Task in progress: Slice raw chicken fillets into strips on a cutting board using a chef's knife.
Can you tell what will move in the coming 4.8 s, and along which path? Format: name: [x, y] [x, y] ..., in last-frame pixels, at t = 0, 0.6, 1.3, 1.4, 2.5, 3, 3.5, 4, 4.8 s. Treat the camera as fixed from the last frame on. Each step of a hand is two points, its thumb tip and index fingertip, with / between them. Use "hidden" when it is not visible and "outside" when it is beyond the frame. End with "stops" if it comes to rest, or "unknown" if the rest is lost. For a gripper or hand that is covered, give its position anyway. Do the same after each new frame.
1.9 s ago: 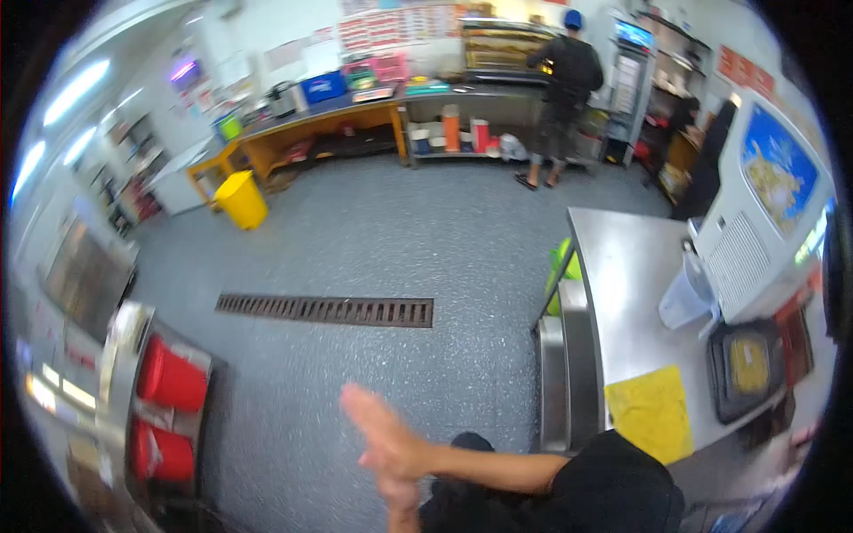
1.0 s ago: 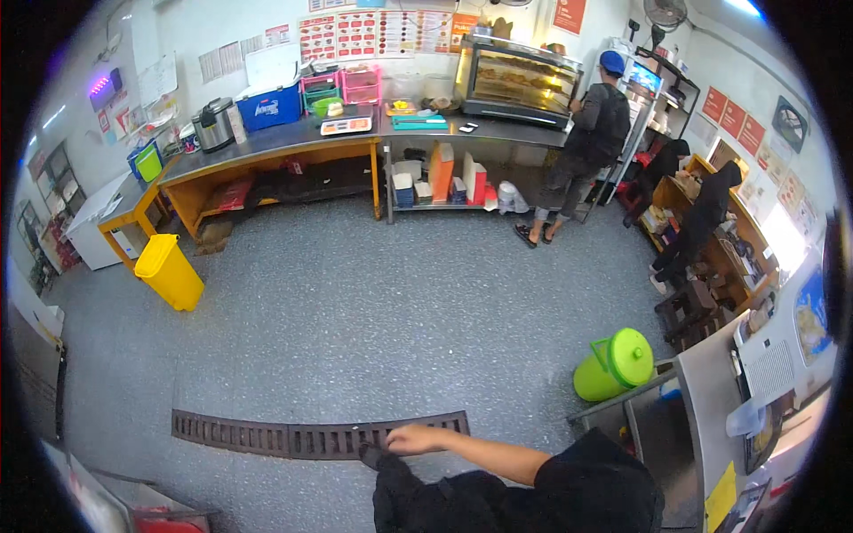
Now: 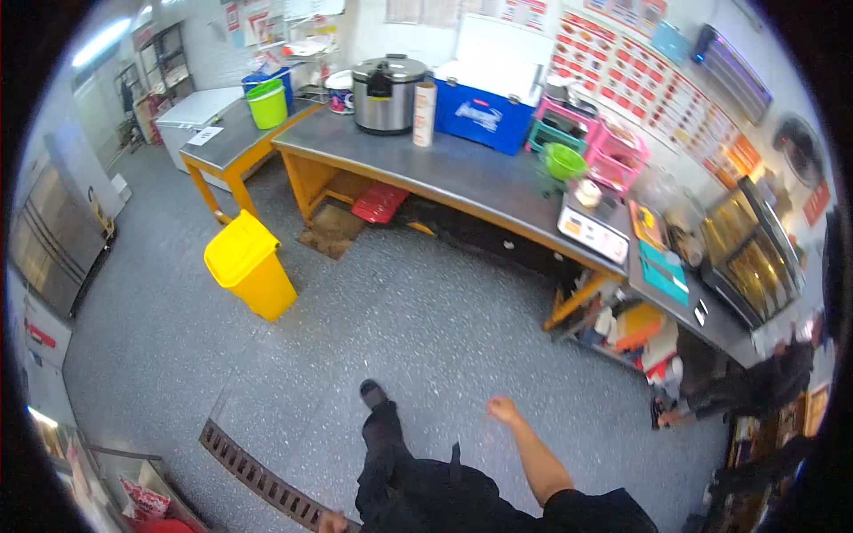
steel rice cooker lid: [389, 68] [389, 68] [401, 58] [405, 47] [406, 70] stops
left hand: [342, 508]/[341, 513] [337, 237]/[329, 221] [391, 56]/[379, 44] [397, 32]/[385, 18] [374, 67]/[370, 66] [414, 91]/[418, 88] [413, 287]/[421, 288] [441, 353]/[447, 351] [293, 506]/[301, 513]
right hand: [486, 402]/[484, 402] [453, 372]/[456, 372] [441, 312]/[440, 314] [428, 331]/[430, 337] [401, 261]/[400, 272] [367, 307]/[366, 315] [247, 349]/[249, 349] [288, 388]/[291, 388] [283, 362]/[288, 360]

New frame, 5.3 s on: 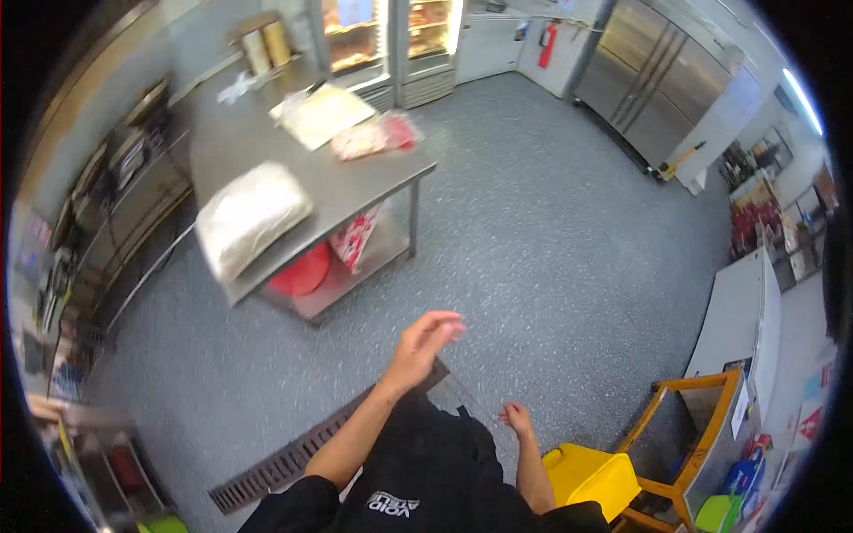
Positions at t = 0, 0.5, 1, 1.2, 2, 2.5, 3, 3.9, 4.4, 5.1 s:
left hand: [450, 338]/[454, 317] [706, 148]/[705, 112] [630, 36]/[614, 21] outside outside [391, 37]/[381, 33] [370, 96]/[362, 100] [305, 87]/[295, 109] [346, 80]/[340, 100] [313, 93]/[307, 100]
right hand: [505, 401]/[503, 402] [506, 429]/[511, 430] [563, 231]/[562, 236] [556, 196]/[556, 201] [463, 97]/[462, 99] [363, 96]/[360, 99] [316, 142]/[316, 141] [347, 76]/[345, 77] [289, 128]/[286, 131] [274, 125]/[275, 130]

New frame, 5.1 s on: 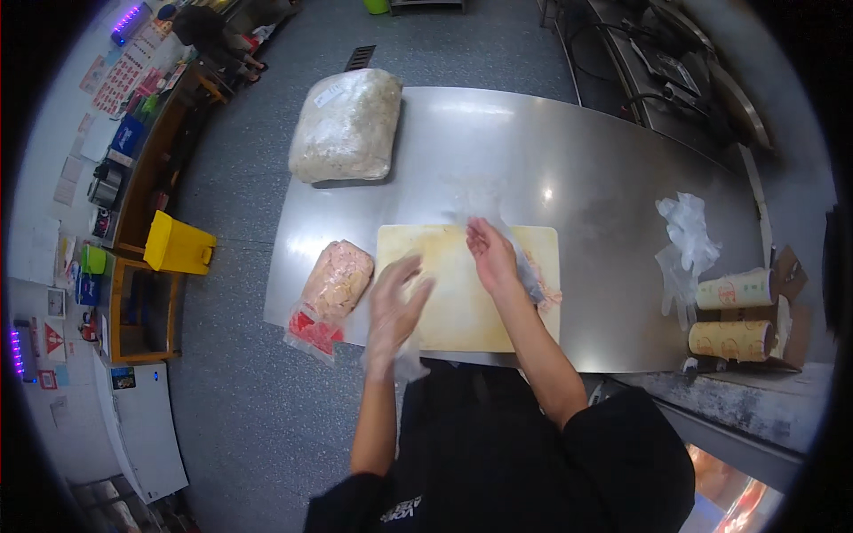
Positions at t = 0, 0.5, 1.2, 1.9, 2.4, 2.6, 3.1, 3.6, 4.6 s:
black-handled chef's knife: [529, 277] [529, 277] [529, 277] [529, 277] [529, 277] [529, 277] [523, 270] [519, 270] [459, 294]
raw chicken piece: hidden hidden hidden hidden hidden hidden [317, 289] [433, 277] [449, 292]
left hand: [426, 281]/[412, 258] [512, 302]/[508, 293] [470, 357]/[474, 351] [330, 295]/[325, 294] [331, 299]/[332, 293] [333, 295]/[335, 293] [319, 282]/[327, 278] [449, 277]/[443, 279] [454, 309]/[464, 295]
right hand: [484, 216]/[476, 214] [528, 247]/[502, 237] [503, 245]/[485, 251] [534, 310]/[533, 316] [507, 321]/[509, 323] [507, 326]/[508, 329] [526, 330]/[525, 333] [526, 317]/[541, 296] [487, 333]/[496, 333]

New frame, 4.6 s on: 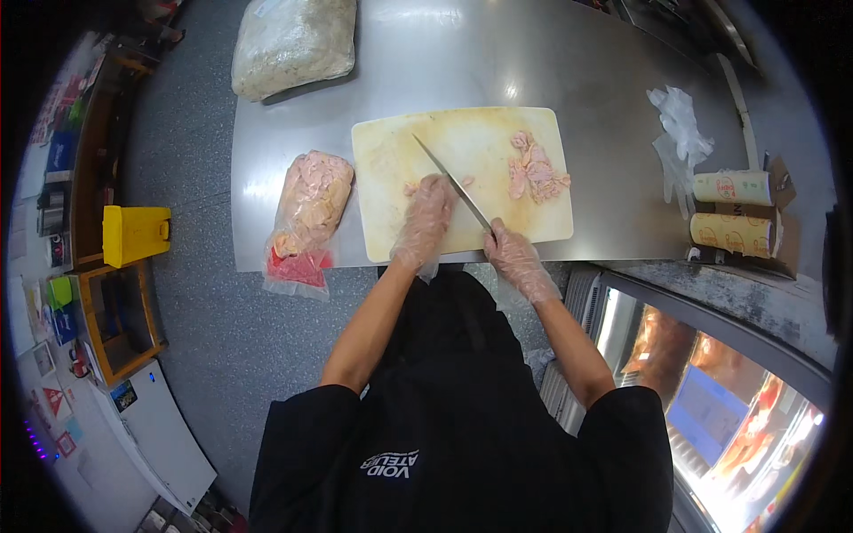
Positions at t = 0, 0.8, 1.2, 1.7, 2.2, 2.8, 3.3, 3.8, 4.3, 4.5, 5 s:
black-handled chef's knife: [456, 187] [468, 172] [466, 174] [427, 103] [466, 167] [454, 120] [457, 162] [405, 151] [478, 176] [467, 182] [498, 174]
raw chicken piece: [440, 188] [452, 204] [451, 200] [439, 205] [448, 205] [442, 209] [452, 211] [433, 216] [456, 218] [448, 217] [466, 202]
left hand: [450, 206]/[458, 189] [452, 230]/[459, 205] [445, 220]/[444, 206] [442, 227]/[447, 212] [433, 229]/[433, 222] [456, 236]/[456, 231] [448, 248]/[448, 233] [450, 248]/[450, 234] [440, 210]/[431, 209] [437, 214]/[430, 212] [455, 203]/[445, 205]
right hand: [491, 227]/[500, 226] [494, 224]/[499, 222] [488, 230]/[494, 231] [458, 153]/[459, 151] [491, 213]/[497, 215] [469, 176]/[472, 168] [492, 214]/[501, 216] [456, 208]/[459, 204] [497, 222]/[506, 223] [492, 226]/[501, 228] [502, 225]/[509, 228]

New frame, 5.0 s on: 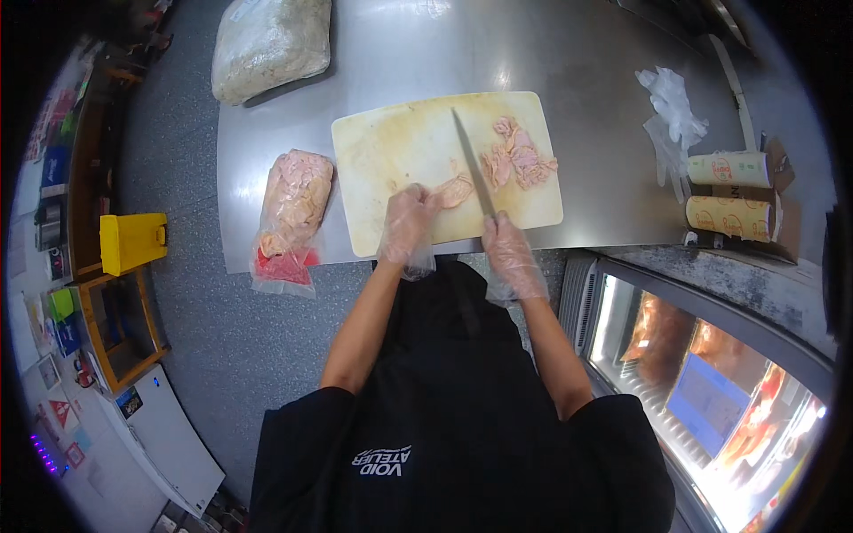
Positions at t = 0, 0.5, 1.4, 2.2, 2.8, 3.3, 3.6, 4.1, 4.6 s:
black-handled chef's knife: [473, 164] [449, 180] [456, 183] [539, 173] [514, 159] [533, 174] [487, 168] [484, 153] [476, 163]
raw chicken piece: hidden hidden hidden hidden [279, 244] [285, 200] [439, 184] [450, 180] [455, 176]
left hand: [439, 195]/[429, 197] [438, 212]/[441, 206] [443, 207]/[439, 209] [314, 239]/[315, 235] [282, 237]/[280, 243] [300, 182]/[309, 184] [439, 202]/[440, 183] [434, 217]/[431, 199] [452, 191]/[449, 175]
right hand: [488, 215]/[496, 219] [468, 223]/[475, 221] [490, 220]/[497, 221] [536, 221]/[537, 222] [513, 209]/[514, 211] [531, 223]/[535, 221] [501, 221]/[505, 223] [496, 203]/[503, 207] [485, 212]/[494, 214]

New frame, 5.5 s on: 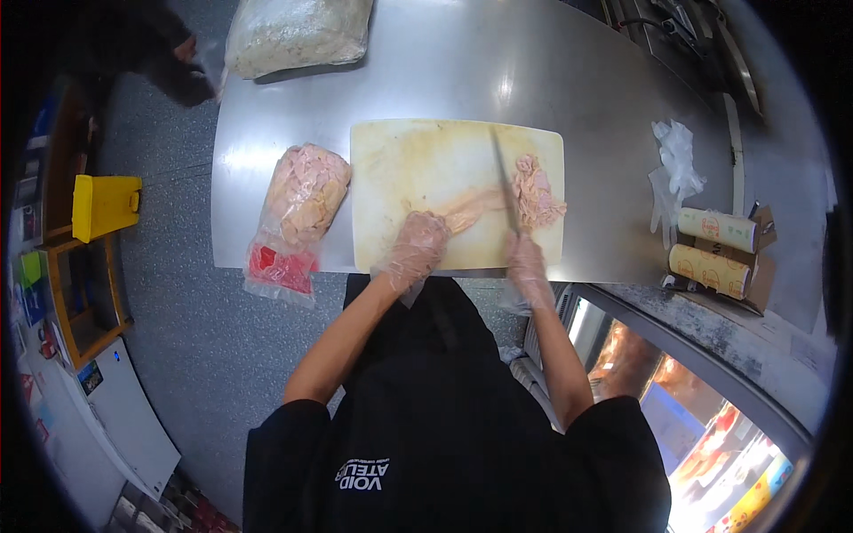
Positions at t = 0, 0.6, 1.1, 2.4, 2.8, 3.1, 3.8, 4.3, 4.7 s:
black-handled chef's knife: [505, 184] [500, 188] [422, 117] [413, 107] [505, 181] [511, 191] [452, 206] [462, 182] [461, 199]
raw chicken piece: [464, 211] [456, 216] [428, 216] [434, 218] [446, 221] [446, 224] [437, 225] stops
left hand: [438, 232]/[438, 227] [434, 235]/[437, 230] [436, 246]/[442, 233] [444, 243]/[447, 235] [431, 218]/[430, 207] [447, 222]/[434, 202] [422, 233]/[425, 222] [424, 249]/[433, 242] [428, 249]/[435, 242]
right hand: [507, 226]/[509, 227] [511, 230]/[517, 234] [440, 165]/[445, 164] [436, 142]/[438, 144] [510, 231]/[517, 232] [513, 238]/[518, 241] [463, 258]/[468, 260] [450, 237]/[453, 238] [466, 247]/[475, 251]

